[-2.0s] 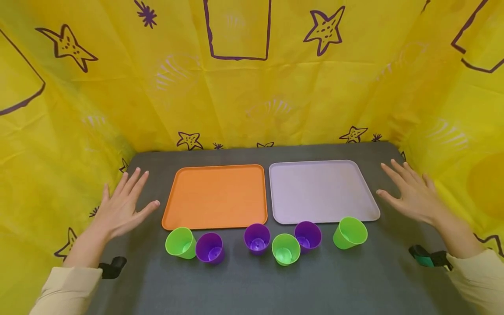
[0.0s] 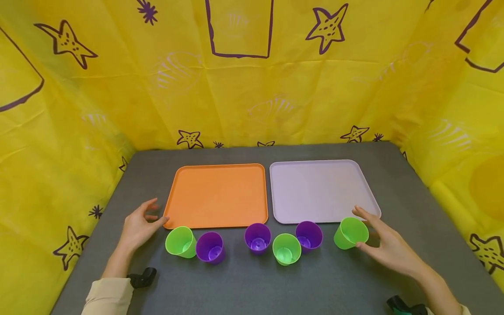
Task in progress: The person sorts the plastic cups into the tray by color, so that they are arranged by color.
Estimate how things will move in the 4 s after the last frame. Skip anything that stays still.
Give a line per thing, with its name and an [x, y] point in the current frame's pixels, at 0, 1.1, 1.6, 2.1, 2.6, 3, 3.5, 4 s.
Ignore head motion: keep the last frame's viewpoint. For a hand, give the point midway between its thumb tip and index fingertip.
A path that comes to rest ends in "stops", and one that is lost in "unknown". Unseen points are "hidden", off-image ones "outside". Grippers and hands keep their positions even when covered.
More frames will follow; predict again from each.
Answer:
green plastic cup: [351, 233] [351, 232] [349, 218] [338, 198] [312, 182] [290, 172] [263, 170] [239, 174]
right hand: [356, 229] [351, 231] [350, 217] [335, 196] [308, 182] [286, 171] [257, 167] [231, 170]

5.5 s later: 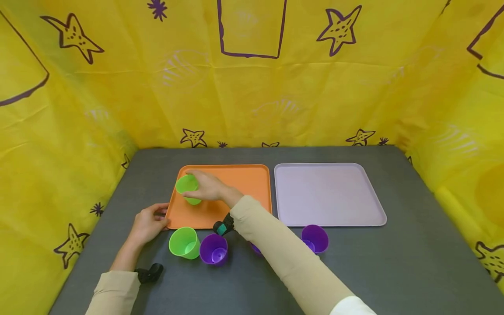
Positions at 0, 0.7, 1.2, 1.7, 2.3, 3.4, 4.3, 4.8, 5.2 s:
green plastic cup: [184, 242] [184, 242] [184, 242] [184, 242] [184, 242] [181, 243] [200, 204] [213, 194] [218, 189]
right hand: [179, 184] [175, 181] [172, 183] [168, 209] [170, 241] [172, 245] [192, 203] [204, 192] [209, 187]

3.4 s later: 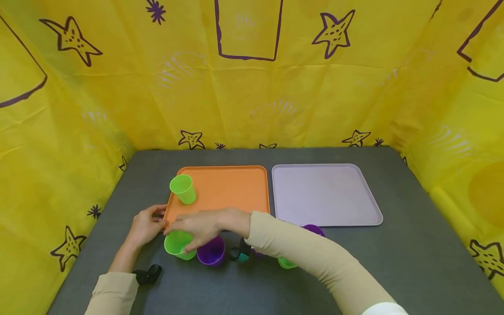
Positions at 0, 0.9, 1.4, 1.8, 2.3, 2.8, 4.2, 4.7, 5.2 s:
green plastic cup: [180, 244] [199, 205] [211, 195] [216, 190] stops
green plastic cup: [287, 262] [287, 262] [287, 262] [287, 262] [287, 262] [287, 262] [287, 262] [287, 262] [291, 252]
right hand: [170, 246] [190, 203] [202, 192] [207, 187] [209, 184] [211, 181] [262, 216] [283, 244] [286, 256]

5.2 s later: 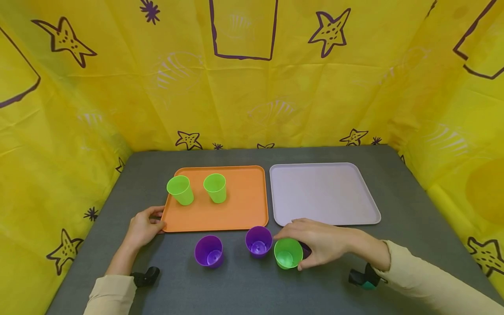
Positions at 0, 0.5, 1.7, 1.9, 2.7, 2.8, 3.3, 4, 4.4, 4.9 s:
green plastic cup: [288, 253] [290, 252] [277, 204] [271, 195] [255, 186] [253, 185] [250, 186] stops
right hand: [284, 257] [285, 255] [274, 204] [268, 195] [250, 183] [248, 182] [244, 183] [243, 181] [252, 175] [277, 176]

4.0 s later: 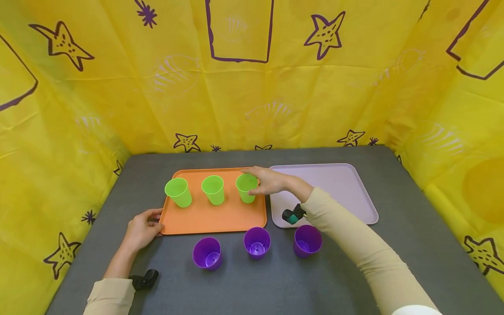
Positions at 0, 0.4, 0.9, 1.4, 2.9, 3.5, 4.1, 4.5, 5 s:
left hand: [158, 220] [158, 220] [158, 220] [158, 220] [159, 220] [159, 219] [157, 219] [168, 221] [191, 236]
right hand: [241, 182] [250, 176] [275, 177] [308, 179] [376, 203] [373, 208] stops

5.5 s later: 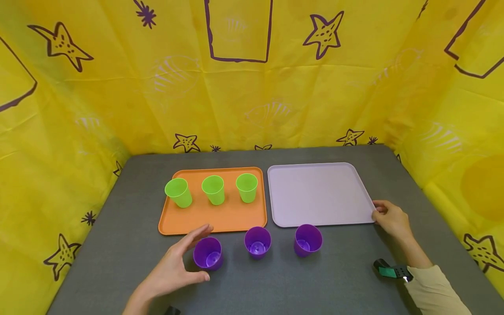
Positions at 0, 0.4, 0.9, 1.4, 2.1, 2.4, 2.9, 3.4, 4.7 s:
purple plastic cup: [208, 253] [207, 253] [208, 250] [214, 220] [240, 184] [254, 174] [272, 171] [285, 177] [292, 185]
left hand: [204, 254] [208, 255] [209, 253] [217, 224] [244, 188] [256, 176] [274, 168] [286, 174] [293, 178]

